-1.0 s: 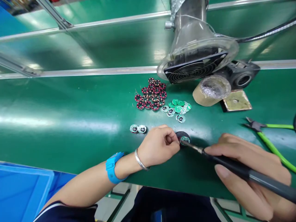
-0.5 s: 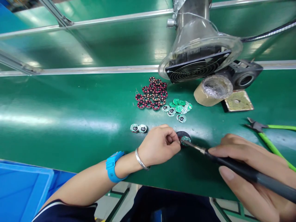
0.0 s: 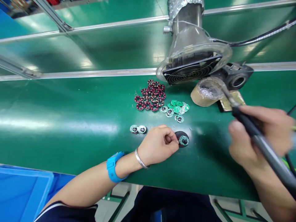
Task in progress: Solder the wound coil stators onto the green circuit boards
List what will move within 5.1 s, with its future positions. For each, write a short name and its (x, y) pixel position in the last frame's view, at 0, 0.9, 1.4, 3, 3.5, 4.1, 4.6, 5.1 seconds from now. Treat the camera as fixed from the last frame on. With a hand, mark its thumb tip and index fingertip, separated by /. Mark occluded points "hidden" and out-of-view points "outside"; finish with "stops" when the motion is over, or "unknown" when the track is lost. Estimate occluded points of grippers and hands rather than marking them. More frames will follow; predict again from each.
soldering iron: (257, 137) (214, 148) (205, 149) hidden hidden (236, 149) (206, 154) (213, 151)
stator with circuit board: (184, 141) (190, 140) (185, 141) hidden hidden hidden hidden hidden
bunch of soldered stator assemblies: (138, 129) (138, 129) (138, 129) (113, 68) (123, 48) (99, 41) stops
red wound coil stator: hidden hidden hidden hidden hidden hidden (156, 127) (183, 141)
left hand: (174, 144)/(176, 145) (181, 144)/(183, 142) (178, 147)/(185, 145) (124, 75)/(118, 75) (127, 52)/(119, 47) (156, 120)/(157, 113) (150, 135)/(155, 121) (185, 146)/(185, 138)
right hand: (230, 124)/(232, 108) (192, 145)/(192, 136) (187, 144)/(185, 135) unknown

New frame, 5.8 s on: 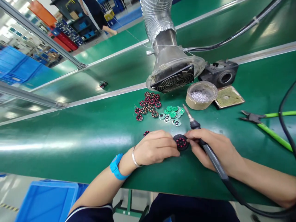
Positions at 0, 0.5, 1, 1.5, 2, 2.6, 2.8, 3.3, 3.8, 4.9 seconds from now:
soldering iron: (207, 148) (203, 148) (211, 141) (210, 145) (202, 152) (202, 150) (202, 148) (201, 149) (202, 157) (234, 170)
round green circuit board: (177, 122) (177, 122) (178, 123) (185, 132) (181, 144) (181, 142) (180, 142) (179, 143) hidden (182, 142)
left hand: (172, 152)/(179, 155) (175, 152)/(181, 153) (179, 126)/(178, 119) (190, 134)/(179, 133) (171, 142)/(172, 138) (173, 143)/(176, 141) (179, 149)/(179, 140) (176, 145)/(177, 146) (180, 147)/(177, 146) (174, 145)/(177, 146)
right hand: (194, 141)/(188, 138) (191, 143)/(185, 138) (195, 136)/(192, 130) (187, 141)/(187, 137) (190, 147)/(181, 145) (187, 147)/(179, 140) (186, 145)/(179, 139) (187, 144)/(179, 140) (190, 149)/(179, 147) (216, 162)/(201, 152)

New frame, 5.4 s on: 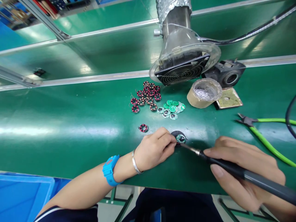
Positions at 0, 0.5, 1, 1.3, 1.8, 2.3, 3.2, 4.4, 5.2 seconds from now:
soldering iron: (238, 171) (236, 171) (237, 170) (236, 169) (236, 168) (221, 152) (202, 157) (233, 159) (233, 158)
right hand: (215, 162)/(205, 156) (214, 161)/(206, 157) (216, 160)/(208, 156) (214, 159)/(208, 154) (217, 160)/(208, 154) (201, 142)/(194, 131) (189, 144)/(178, 142) (215, 154)/(207, 150) (216, 154)/(208, 148)

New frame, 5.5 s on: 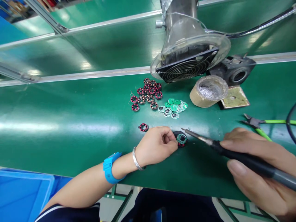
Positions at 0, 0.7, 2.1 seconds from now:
soldering iron: (230, 159) (211, 151) (241, 169)
left hand: (174, 144)/(173, 146) (181, 149)/(184, 139) (173, 146)/(173, 148)

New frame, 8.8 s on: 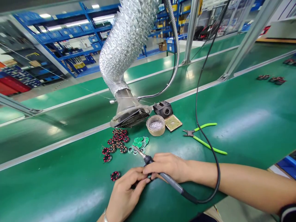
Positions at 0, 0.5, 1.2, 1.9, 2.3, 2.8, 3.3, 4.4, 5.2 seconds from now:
soldering iron: (160, 172) (163, 163) (164, 170) (163, 171) (164, 166) (164, 165) (164, 174) (168, 160) (160, 161)
red wound coil stator: (149, 176) (149, 173) (108, 170) (103, 179) (101, 184) stops
red wound coil stator: (116, 176) (116, 176) (116, 176) (119, 175) (149, 172) (149, 172) (146, 173) stops
round green circuit board: (149, 175) (149, 171) (108, 168) (103, 178) (100, 184) stops
round green circuit board: hidden hidden hidden (136, 151) (136, 151) (136, 151) (136, 151) (142, 148) (140, 155)
left hand: (147, 178)/(149, 181) (151, 183)/(150, 179) (115, 176)/(106, 177) (126, 177)/(121, 168) (150, 177)/(152, 164) (148, 182)/(148, 182) (152, 177)/(149, 167) (141, 148)/(142, 146) (139, 153)/(141, 157)
right hand: (152, 178)/(144, 173) (155, 169)/(147, 165) (157, 168)/(148, 168) (156, 170)/(148, 167) (159, 167)/(149, 162) (157, 166)/(149, 162) (152, 175)/(148, 175) (156, 160)/(152, 156) (150, 157)/(143, 155)

